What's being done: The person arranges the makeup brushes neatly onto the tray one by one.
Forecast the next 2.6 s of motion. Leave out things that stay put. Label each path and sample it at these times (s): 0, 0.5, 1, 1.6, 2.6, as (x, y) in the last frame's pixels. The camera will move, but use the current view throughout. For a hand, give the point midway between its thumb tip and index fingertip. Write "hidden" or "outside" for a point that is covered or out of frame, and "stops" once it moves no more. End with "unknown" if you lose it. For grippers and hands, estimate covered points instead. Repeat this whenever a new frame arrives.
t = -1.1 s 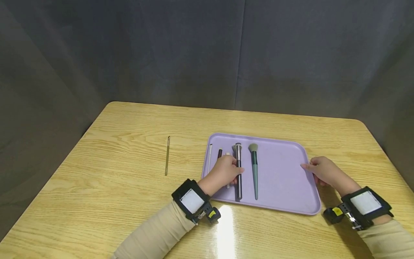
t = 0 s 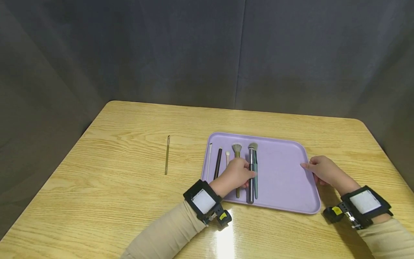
thick black makeup brush with silver ferrule: (251, 175) (257, 176) (260, 176) (265, 175) hidden
left hand: (253, 172) (258, 173) (260, 173) (264, 172) unknown

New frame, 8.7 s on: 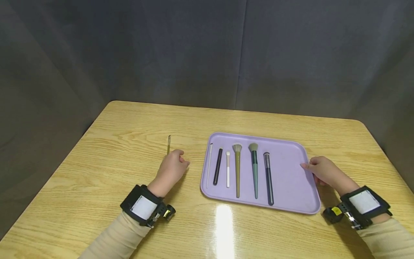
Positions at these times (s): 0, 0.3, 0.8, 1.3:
left hand: (188, 156) (181, 154) (170, 151) (167, 155)

